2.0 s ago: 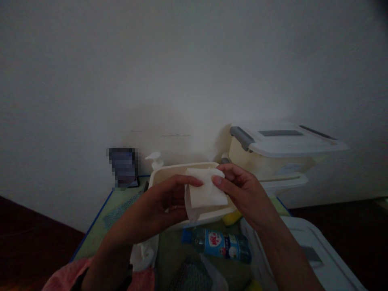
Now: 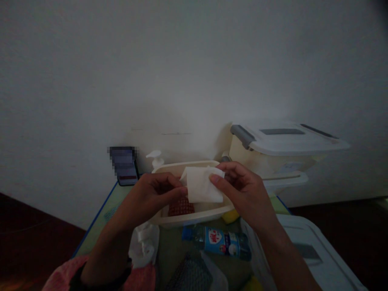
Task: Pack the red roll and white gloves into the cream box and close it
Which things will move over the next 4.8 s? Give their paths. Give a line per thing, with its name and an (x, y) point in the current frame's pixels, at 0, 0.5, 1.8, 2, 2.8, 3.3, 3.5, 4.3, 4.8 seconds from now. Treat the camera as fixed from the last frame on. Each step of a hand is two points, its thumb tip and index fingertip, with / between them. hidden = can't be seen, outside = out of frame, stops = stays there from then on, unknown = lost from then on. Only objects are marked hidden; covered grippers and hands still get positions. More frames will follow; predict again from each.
folded white gloves: (203, 184) (204, 179) (203, 182) (203, 181) (203, 179) (201, 179) (200, 180) (198, 178) (197, 177)
left hand: (189, 192)/(182, 200) (188, 184)/(190, 195) (193, 186)/(192, 189) (193, 184)/(185, 177) (193, 181)/(185, 175) (194, 178)/(197, 185) (198, 186)/(195, 182) (207, 198)/(190, 176) (205, 192)/(190, 169)

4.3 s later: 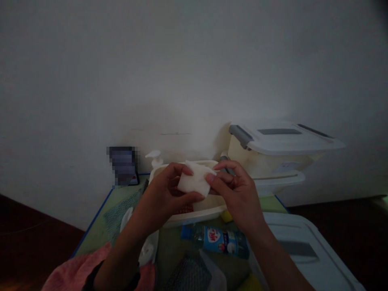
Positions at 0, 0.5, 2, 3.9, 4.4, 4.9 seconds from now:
folded white gloves: (196, 179) (194, 177) (201, 179) (196, 190) stops
left hand: (204, 197)/(188, 177) (203, 192)/(187, 169) (201, 191)/(200, 169) (176, 202)/(181, 213) stops
right hand: (209, 176)/(215, 172) (212, 174)/(208, 171) (216, 171)/(214, 174) (203, 196)/(200, 198) unknown

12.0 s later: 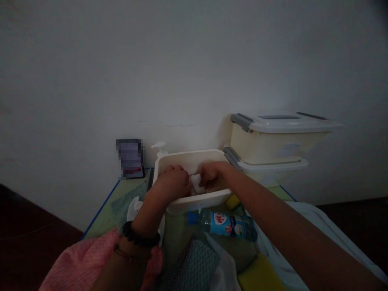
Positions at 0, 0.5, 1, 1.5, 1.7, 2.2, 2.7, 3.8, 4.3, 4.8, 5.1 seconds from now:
left hand: (190, 184)/(187, 182) (190, 184)/(186, 182) (190, 185)/(187, 180) (190, 185)/(187, 181) (191, 185)/(186, 182) (191, 186)/(187, 182) (190, 186)/(187, 183) (191, 187)/(186, 184) (178, 177)/(183, 175) (159, 177)/(165, 163) (158, 173)/(158, 164)

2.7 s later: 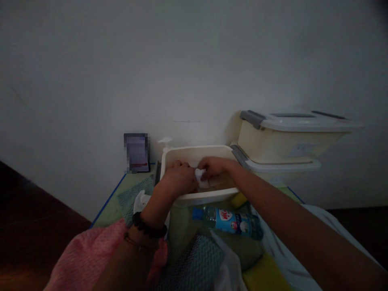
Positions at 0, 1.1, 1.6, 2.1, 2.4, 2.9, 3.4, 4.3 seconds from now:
white box lid with gray handle: (315, 242) (315, 242) (315, 242) (315, 242) (315, 242) (315, 242) (315, 242) (346, 251)
left hand: (196, 182)/(192, 179) (196, 183)/(192, 180) (185, 172)/(189, 171) (166, 172)/(171, 158) (164, 167)/(164, 159) (179, 167)/(180, 159) (183, 166)/(183, 162) (184, 166)/(185, 165)
right hand: (202, 181)/(200, 176) (200, 178)/(201, 176) (203, 171)/(204, 170) (213, 178)/(217, 182) (210, 175)/(213, 179) (212, 177)/(217, 182) (293, 228)/(284, 221) (340, 245)/(319, 233)

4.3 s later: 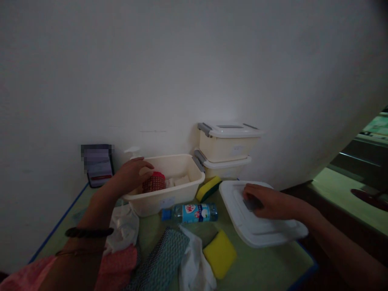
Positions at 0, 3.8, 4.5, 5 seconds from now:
white box lid with gray handle: (261, 211) (171, 154) (168, 158) (168, 160)
left hand: (153, 172)/(154, 172) (134, 163)/(135, 170) (134, 167)/(127, 181) (135, 169)/(126, 186)

